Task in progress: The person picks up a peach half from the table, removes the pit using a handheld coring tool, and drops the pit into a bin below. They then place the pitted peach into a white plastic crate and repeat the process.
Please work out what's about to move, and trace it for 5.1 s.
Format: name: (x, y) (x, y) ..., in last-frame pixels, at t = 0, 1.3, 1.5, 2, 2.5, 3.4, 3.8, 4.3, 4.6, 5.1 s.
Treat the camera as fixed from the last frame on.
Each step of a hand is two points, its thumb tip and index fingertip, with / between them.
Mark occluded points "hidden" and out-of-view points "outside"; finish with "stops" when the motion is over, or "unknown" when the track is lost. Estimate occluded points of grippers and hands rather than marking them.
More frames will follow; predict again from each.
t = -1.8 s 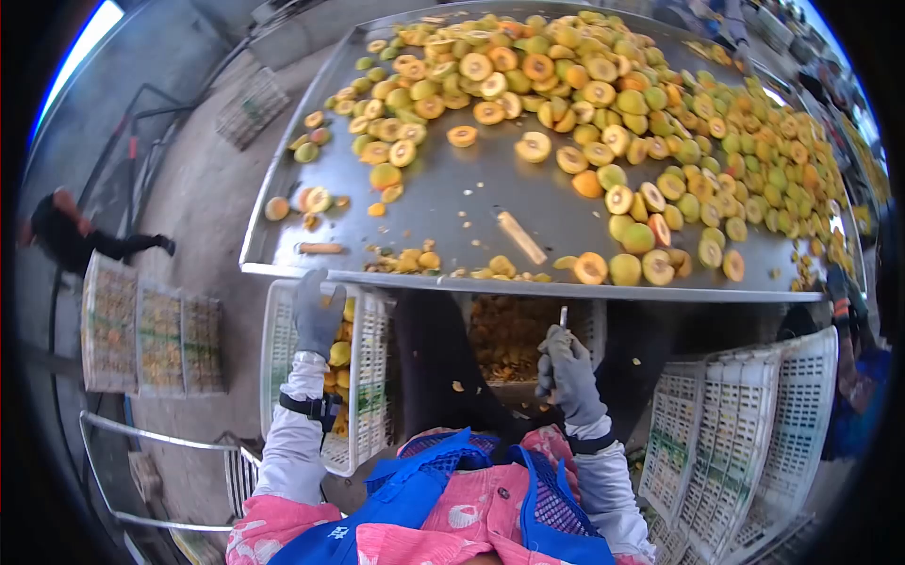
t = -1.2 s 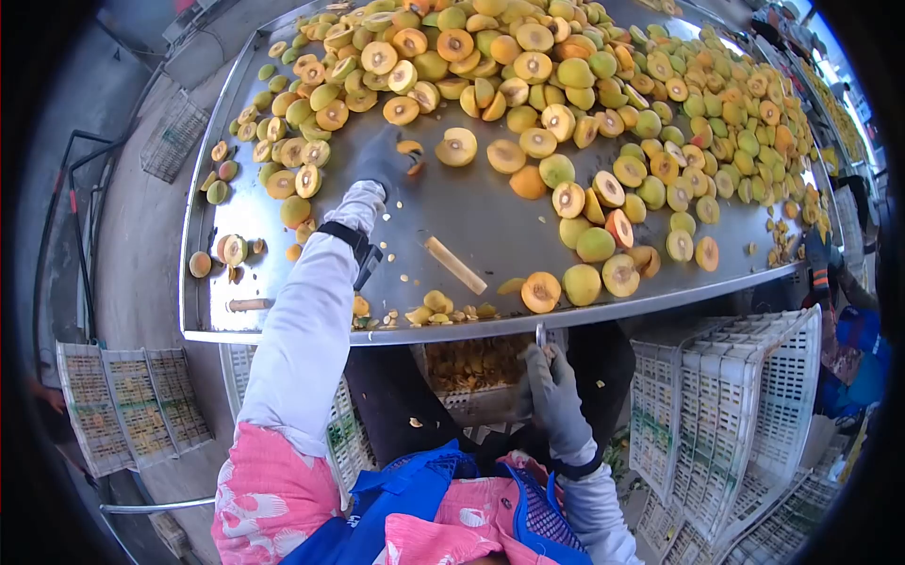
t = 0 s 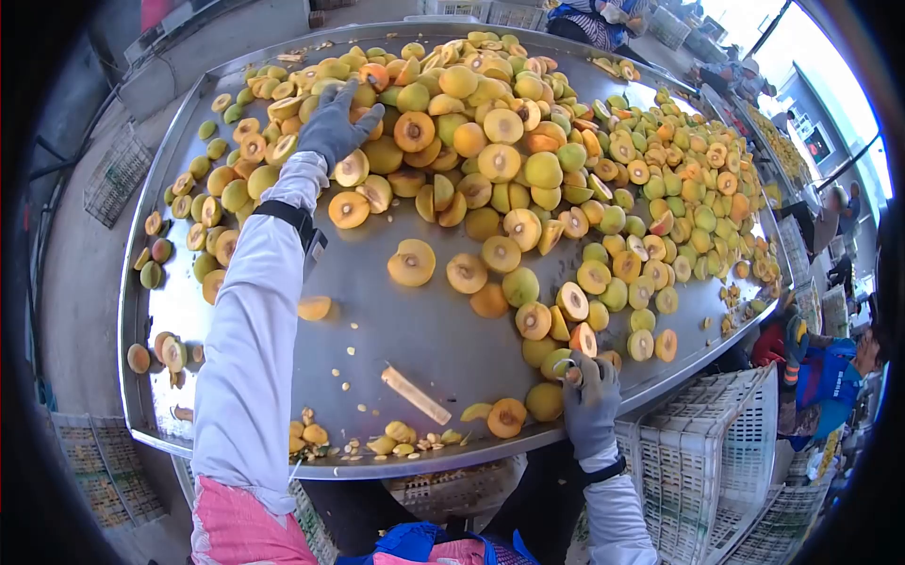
metal loop coring tool: (568, 371) (566, 374) (564, 374) (564, 374) (595, 400) (511, 538) (519, 542) outside outside (489, 547)
orange peach half: hidden hidden (484, 368) (484, 368) (459, 364) (508, 482) (518, 491) (526, 478) (513, 487) (290, 478)
left hand: (375, 111)/(355, 83) (469, 253)/(461, 216) (512, 232)/(491, 227) (513, 171)/(531, 154) (477, 412)/(482, 382) outside/(531, 541) outside/(541, 554) (548, 536)/(556, 532) (523, 542)/(549, 537) (276, 484)/(286, 484)
right hand: (572, 373)/(579, 357) (580, 378)/(586, 361) (575, 377)/(579, 363) (569, 381)/(581, 357) (593, 412)/(605, 401) (497, 559)/(501, 546) outside/(490, 557) outside outside (502, 546)/outside

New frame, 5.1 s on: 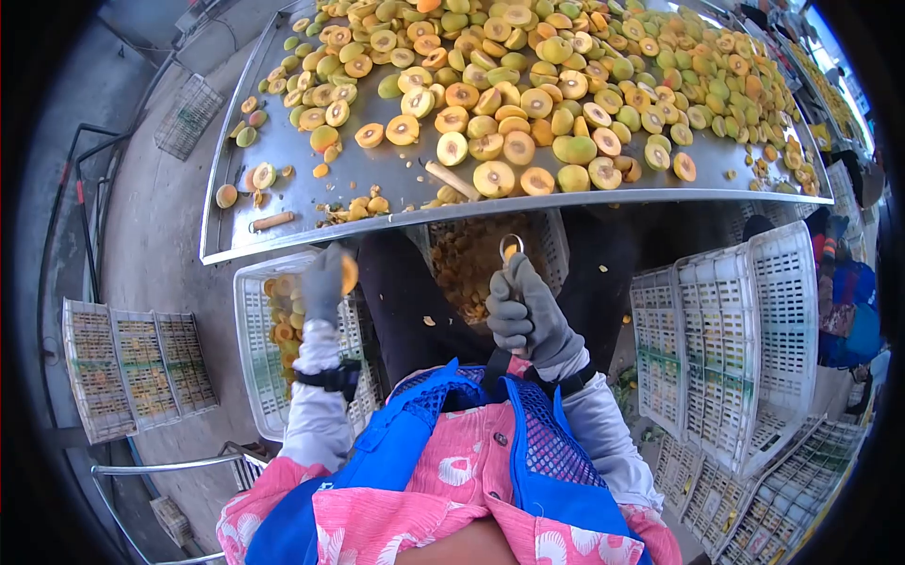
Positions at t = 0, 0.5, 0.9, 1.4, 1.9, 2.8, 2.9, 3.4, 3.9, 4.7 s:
metal loop coring tool: (511, 249) (543, 242) (540, 206) (512, 166) (527, 174) (548, 197) (543, 193) (558, 196) (495, 239) (440, 151)
orange peach half: (461, 96) (461, 96) (465, 102) (507, 146) (531, 158) (560, 181) (562, 180) (570, 189) (353, 270) hidden
left hand: (333, 249)/(342, 257) (443, 99)/(442, 87) (463, 109)/(455, 94) (488, 129)/(503, 118) (502, 136)/(531, 126) (553, 139)/(564, 154) (558, 138)/(568, 150) (560, 141)/(590, 173) (345, 244)/(347, 247) (442, 219)/(443, 187)
right hand: (523, 254)/(505, 292) (550, 250)/(530, 278) (537, 219)/(528, 242) (505, 194)/(514, 198) (518, 204)/(523, 197) (541, 210)/(524, 245) (539, 203)/(526, 237) (564, 206)/(535, 251) (506, 243)/(491, 280) (429, 173)/(424, 174)

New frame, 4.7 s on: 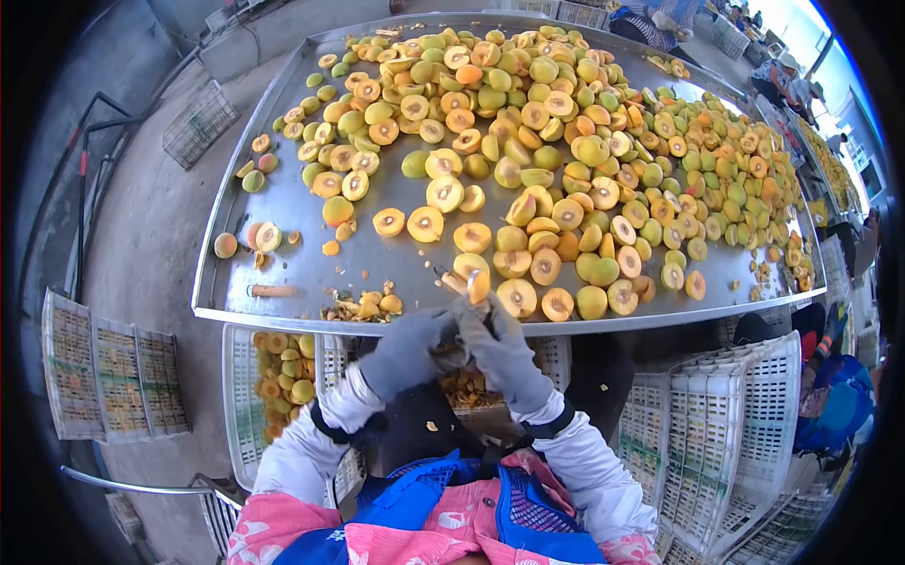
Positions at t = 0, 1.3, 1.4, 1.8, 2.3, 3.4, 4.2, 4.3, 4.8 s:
metal loop coring tool: (477, 287) (551, 345) (559, 320) (591, 310) (592, 345) (595, 382) (582, 385) (581, 390) (590, 403)
orange peach half: hidden (506, 158) (531, 174) (598, 309) (612, 347) (585, 345) (580, 369) (586, 367) (591, 380)
left hand: (468, 354)/(472, 318) (512, 160)/(499, 147) (538, 164)/(535, 155) (595, 280)/(611, 278) (603, 318)/(626, 320) (614, 339)/(604, 336) (600, 369)/(597, 353) (595, 354)/(588, 347) (598, 348)/(604, 369)
right hand: (463, 311)/(456, 308) (547, 368)/(554, 361) (553, 345)/(554, 342) (580, 339)/(579, 344) (582, 369)/(595, 358) (583, 385)/(563, 418) (573, 394)/(549, 419) (570, 395)/(548, 421) (583, 410)/(559, 439)

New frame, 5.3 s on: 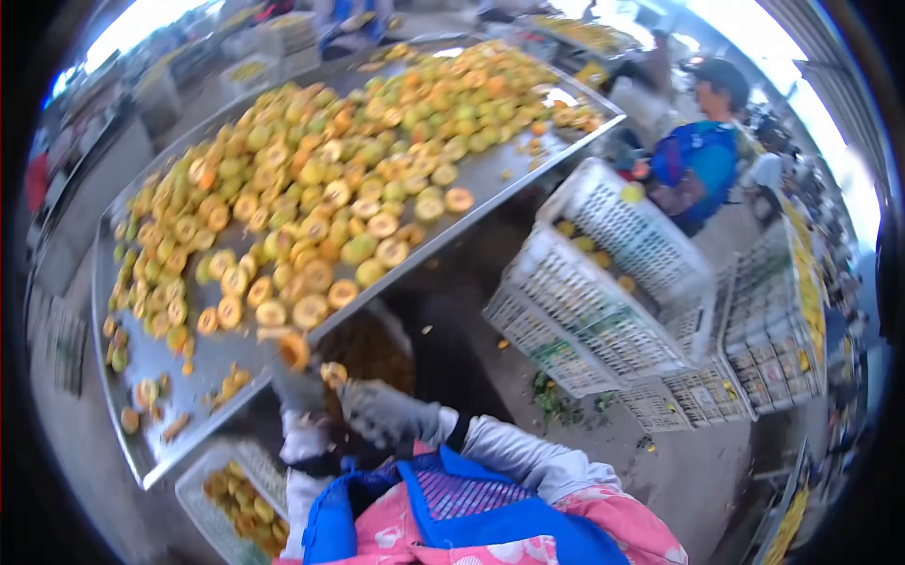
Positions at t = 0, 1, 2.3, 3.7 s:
metal loop coring tool: (334, 376) (362, 326) (363, 268) (356, 306)
yellow peach half: hidden hidden (354, 251) (335, 280)
left hand: (266, 342)/(289, 337) (265, 303)/(262, 293) (338, 241)/(348, 233) (326, 263)/(339, 262)
right hand: (350, 400)/(346, 411) (357, 345)/(366, 349) (365, 290)/(365, 295) (346, 317)/(349, 313)

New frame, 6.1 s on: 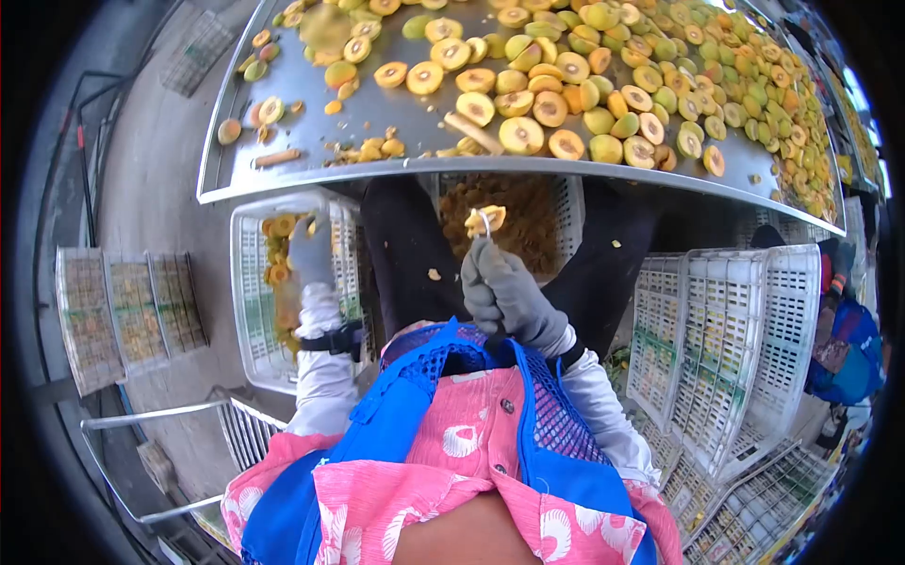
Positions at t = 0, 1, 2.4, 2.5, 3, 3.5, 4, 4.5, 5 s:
metal loop coring tool: (484, 223) (585, 206) (597, 146) (585, 150) (557, 171) (571, 164) (565, 181) (562, 187) hidden
green-yellow peach half: hidden (608, 23) (589, 127) (576, 138) (539, 139) (553, 143) (557, 140) (559, 135) (595, 148)
left hand: (318, 223)/(315, 217) (625, 33)/(593, 13) (588, 124)/(592, 99) (566, 127)/(578, 112) (549, 123)/(552, 102) (544, 121)/(563, 90) (571, 136)/(572, 101) (577, 121)/(576, 97) (614, 146)/(615, 112)
right hand: (481, 243)/(474, 279) (584, 216)/(576, 236) (590, 168)/(575, 175) (577, 173)/(562, 180) (539, 179)/(533, 179) (549, 191)/(545, 184) (542, 184)/(530, 188) (530, 189)/(515, 211) (569, 188)/(547, 234)

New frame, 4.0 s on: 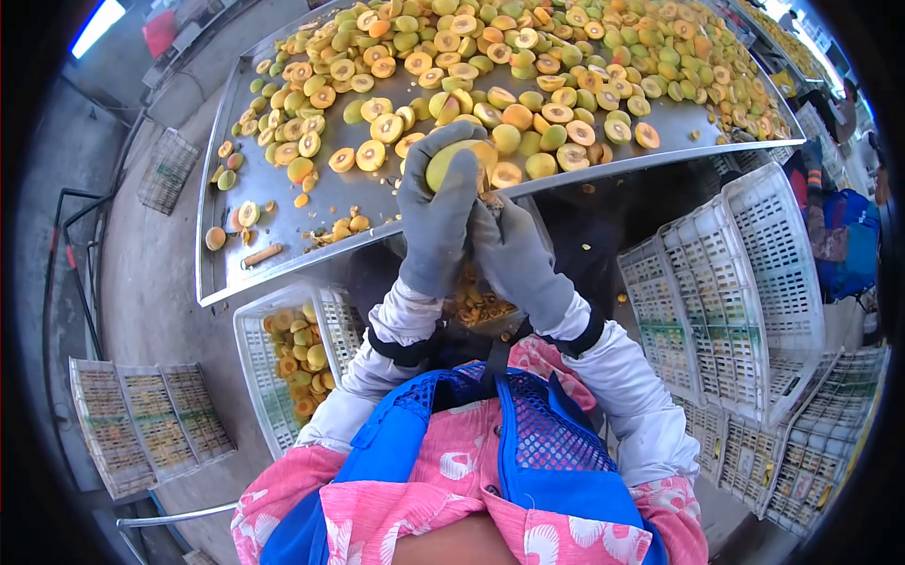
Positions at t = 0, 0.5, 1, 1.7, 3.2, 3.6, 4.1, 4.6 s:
metal loop coring tool: (488, 198) (487, 204) hidden hidden hidden hidden hidden (411, 267)
green-yellow peach half: (461, 165) (459, 160) (487, 158) (487, 153) (478, 181) (484, 195) (490, 208) (426, 248)
left hand: (469, 157)/(464, 131) (467, 144)/(464, 127) (498, 150)/(495, 125) (508, 138)/(495, 138) (490, 169)/(490, 157) (486, 170)/(497, 165) (474, 176)/(495, 181) (393, 222)/(424, 226)
right hand: (467, 206)/(464, 214) (459, 213)/(457, 237) (486, 200)/(481, 243) (487, 188)/(489, 231) (472, 206)/(469, 254) (480, 214)/(475, 261) (470, 226)/(467, 273) (413, 273)/(422, 312)

